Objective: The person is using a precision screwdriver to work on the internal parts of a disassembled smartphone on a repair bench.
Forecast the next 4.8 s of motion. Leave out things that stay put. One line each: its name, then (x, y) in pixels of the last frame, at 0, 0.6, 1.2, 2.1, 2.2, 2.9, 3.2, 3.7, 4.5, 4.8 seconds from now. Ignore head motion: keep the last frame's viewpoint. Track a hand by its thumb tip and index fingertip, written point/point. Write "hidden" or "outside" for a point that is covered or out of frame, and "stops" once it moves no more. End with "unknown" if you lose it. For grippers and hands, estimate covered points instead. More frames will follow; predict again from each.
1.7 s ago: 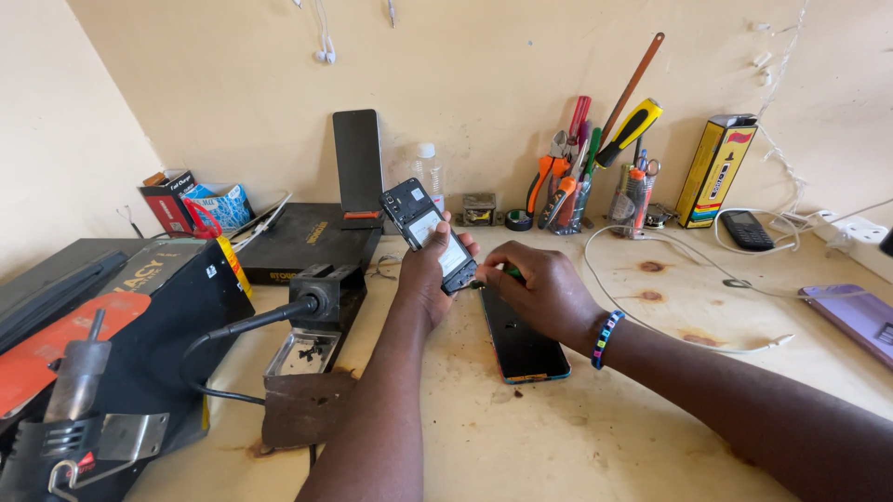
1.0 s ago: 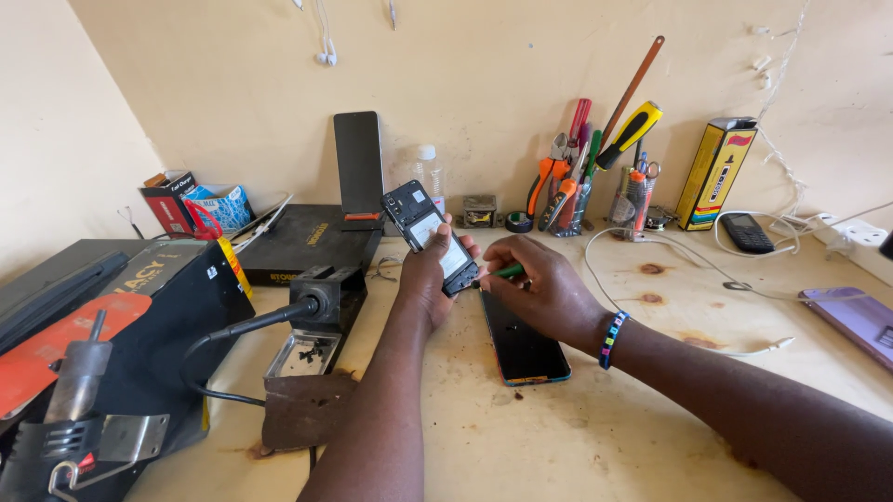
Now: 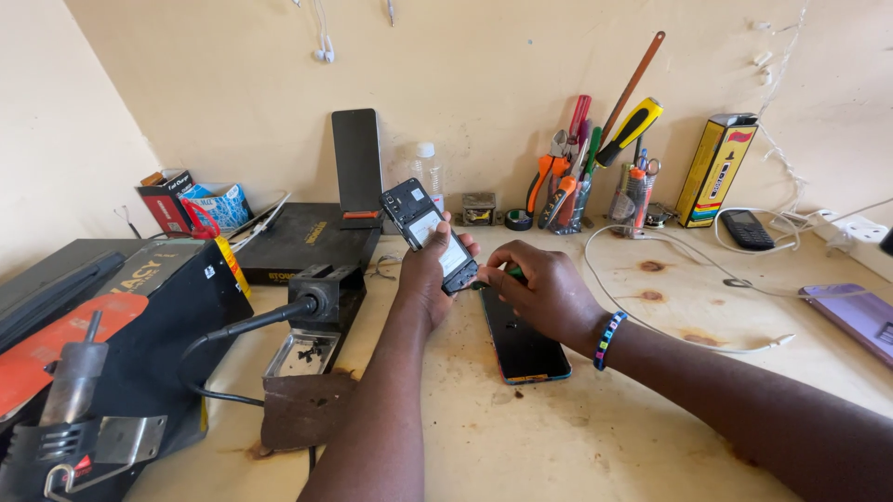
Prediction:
green precision screwdriver: (507, 271) (501, 273) (534, 253) (535, 268) (524, 257) (508, 259) (508, 261) (507, 262) (511, 256) (516, 252)
left hand: (443, 221)/(447, 217) (444, 223)/(449, 217) (446, 221)/(453, 217) (447, 221)/(457, 217) (447, 221)/(457, 216) (448, 221)/(457, 216) (448, 221)/(456, 217) (448, 222)/(456, 217) (452, 275)/(460, 236) (454, 276)/(454, 234)
right hand: (488, 270)/(490, 267) (488, 275)/(487, 256) (523, 237)/(531, 208) (527, 250)/(521, 228) (518, 241)/(519, 224) (502, 249)/(507, 246) (502, 252)/(505, 249) (501, 255)/(504, 252) (508, 245)/(514, 246) (518, 237)/(525, 238)

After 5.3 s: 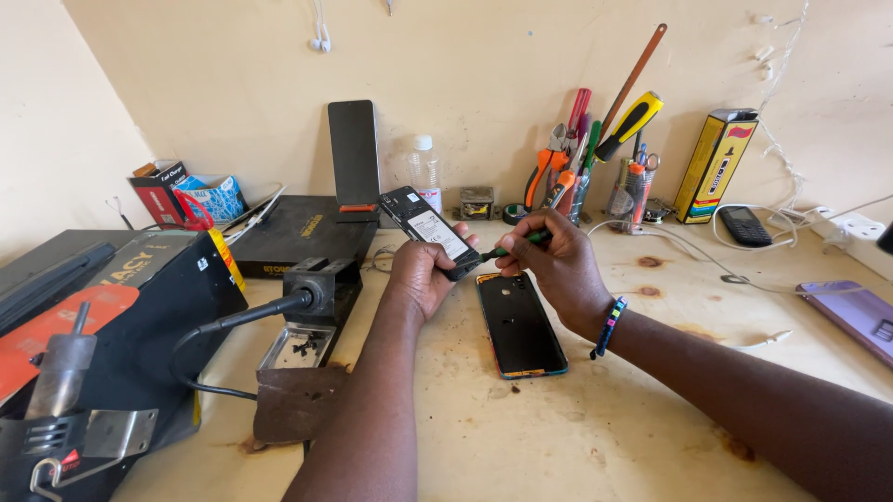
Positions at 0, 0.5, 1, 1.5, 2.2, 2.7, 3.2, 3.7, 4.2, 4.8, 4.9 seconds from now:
green precision screwdriver: (509, 248) (505, 252) (501, 256) (503, 260) (498, 262) (499, 260) stops
left hand: (449, 268)/(449, 227) (451, 270)/(449, 229) (460, 247)/(447, 222) (454, 236)/(449, 220) (451, 234)/(450, 221) (449, 231)/(450, 221) (450, 232)/(450, 220) (450, 230)/(452, 220) (442, 225)/(452, 221) stops
right hand: (509, 238)/(514, 237) (502, 242)/(508, 239) (493, 255)/(484, 237) (484, 258)/(475, 248) (484, 263)/(475, 245) (483, 259)/(476, 247) (484, 264)/(475, 249) (479, 265)/(476, 237) (491, 261)/(486, 254) (484, 266)/(477, 240) (485, 260)/(485, 238)

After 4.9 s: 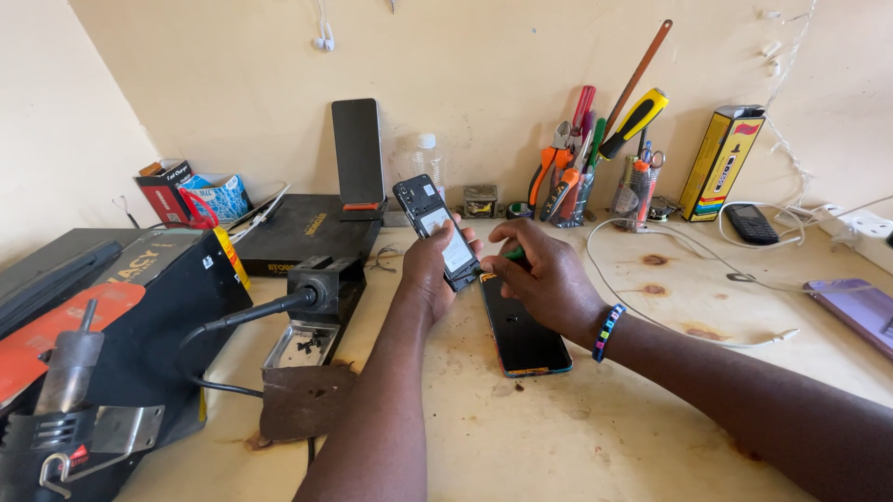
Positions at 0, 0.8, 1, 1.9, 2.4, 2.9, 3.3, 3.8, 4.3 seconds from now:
green precision screwdriver: (509, 257) (553, 274) (550, 276) (515, 247) (512, 252) (512, 253) (512, 253) (513, 253) (523, 231)
left hand: (446, 223)/(457, 219) (434, 210)/(456, 214) (435, 210)/(457, 213) (447, 211)/(463, 213) (450, 212)/(464, 213) (451, 212)/(465, 213) (450, 212)/(465, 213) (451, 212)/(465, 212) (471, 239)/(468, 222)
right hand: (490, 257)/(490, 236) (544, 257)/(530, 230) (540, 259)/(527, 237) (515, 246)/(527, 229) (508, 254)/(518, 243) (508, 254)/(517, 245) (509, 253)/(519, 244) (510, 254)/(520, 244) (528, 234)/(537, 228)

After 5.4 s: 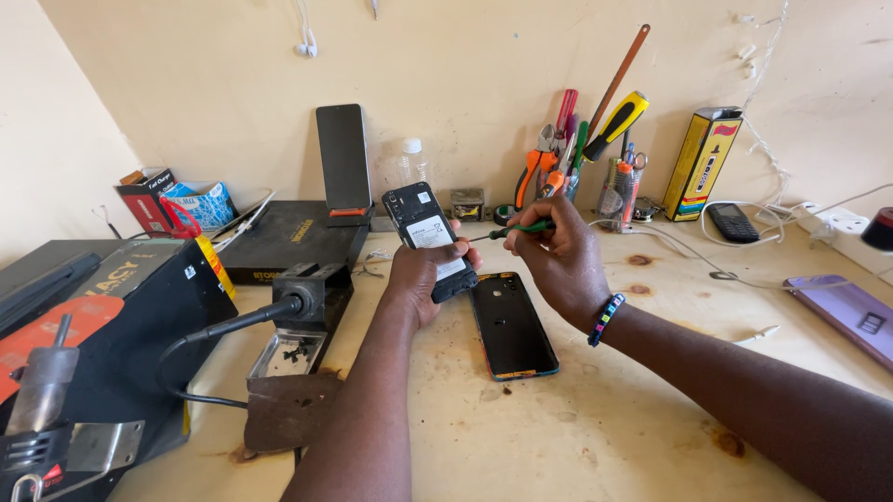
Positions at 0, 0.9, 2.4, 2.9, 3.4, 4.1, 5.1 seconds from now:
green precision screwdriver: (511, 231) (515, 230) (503, 252) (490, 255) (481, 257) (481, 237) (480, 238)
left hand: (470, 247)/(461, 225) (472, 251)/(464, 225) (454, 241)/(452, 222) (447, 237)/(447, 220) stops
right hand: (517, 232)/(528, 223) (521, 228)/(531, 218) (493, 251)/(494, 245) (486, 253)/(472, 241) (476, 244)/(466, 230) (471, 245)/(461, 214) (471, 250)/(461, 211)

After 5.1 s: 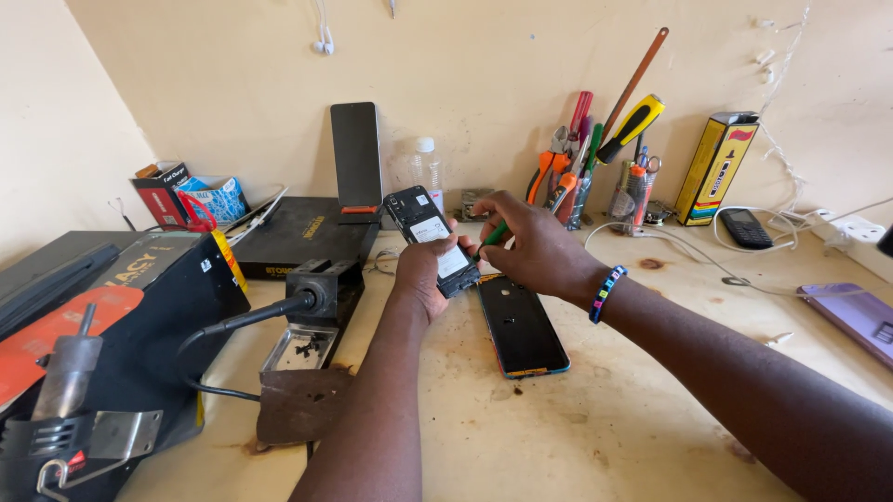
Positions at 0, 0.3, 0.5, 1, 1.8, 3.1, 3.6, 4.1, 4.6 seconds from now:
green precision screwdriver: (493, 238) (496, 238) (494, 240) (496, 235) (563, 266) (512, 282) (513, 283) (508, 275) (530, 264)
right hand: (484, 250)/(475, 211) (484, 250)/(478, 214) (484, 247)/(471, 217) (484, 241)/(483, 200) (561, 252)/(571, 221) (505, 285)/(509, 279) (505, 286)/(509, 279) (497, 280)/(503, 269) (525, 261)/(522, 250)

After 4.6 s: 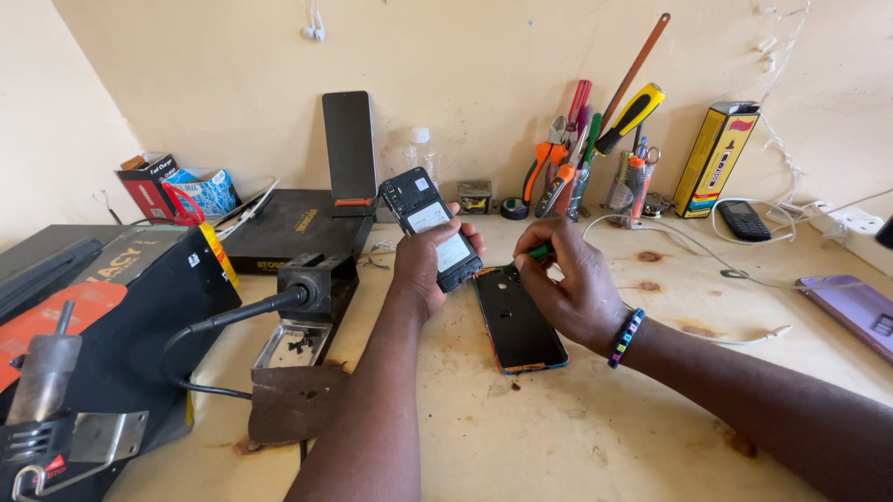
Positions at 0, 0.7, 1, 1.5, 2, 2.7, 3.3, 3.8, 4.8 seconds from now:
green precision screwdriver: (527, 257) (544, 243) hidden hidden hidden hidden (540, 257) (540, 250) (542, 237)
right hand: (522, 253)/(520, 243) (543, 237)/(519, 235) (508, 297)/(508, 292) (500, 291)/(506, 292) (510, 276)/(510, 283) (518, 294)/(510, 292) (492, 306)/(499, 306) (517, 260)/(517, 265) (559, 190)/(550, 198)

